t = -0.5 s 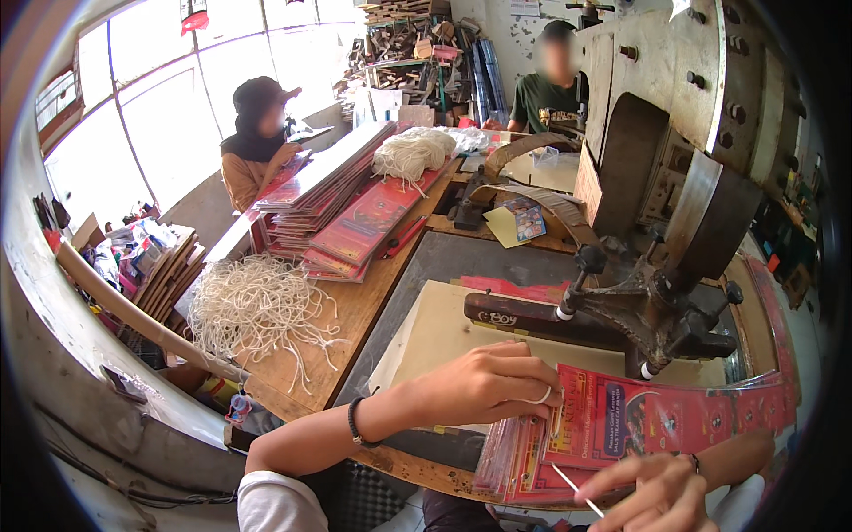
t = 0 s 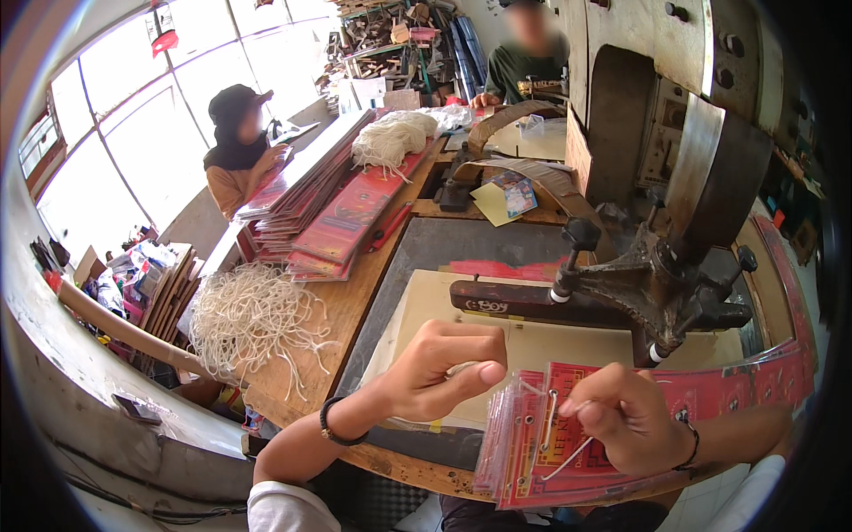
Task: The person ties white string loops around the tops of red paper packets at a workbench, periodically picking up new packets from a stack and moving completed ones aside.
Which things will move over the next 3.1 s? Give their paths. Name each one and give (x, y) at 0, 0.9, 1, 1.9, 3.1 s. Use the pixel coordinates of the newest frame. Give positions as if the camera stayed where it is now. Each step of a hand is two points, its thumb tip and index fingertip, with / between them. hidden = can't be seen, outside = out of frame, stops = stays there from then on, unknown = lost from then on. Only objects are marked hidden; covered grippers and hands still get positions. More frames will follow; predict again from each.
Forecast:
white string: (566, 460) (572, 474) (569, 475) (561, 480) (558, 480)
left hand: (501, 372)/(485, 382) (522, 397)/(520, 387) (524, 393)/(522, 384) (533, 432)/(575, 390) (525, 428)/(544, 408)
right hand: (575, 412)/(568, 399) (544, 429)/(540, 411) (540, 436)/(537, 418) (519, 462)/(503, 439) (525, 463)/(517, 442)

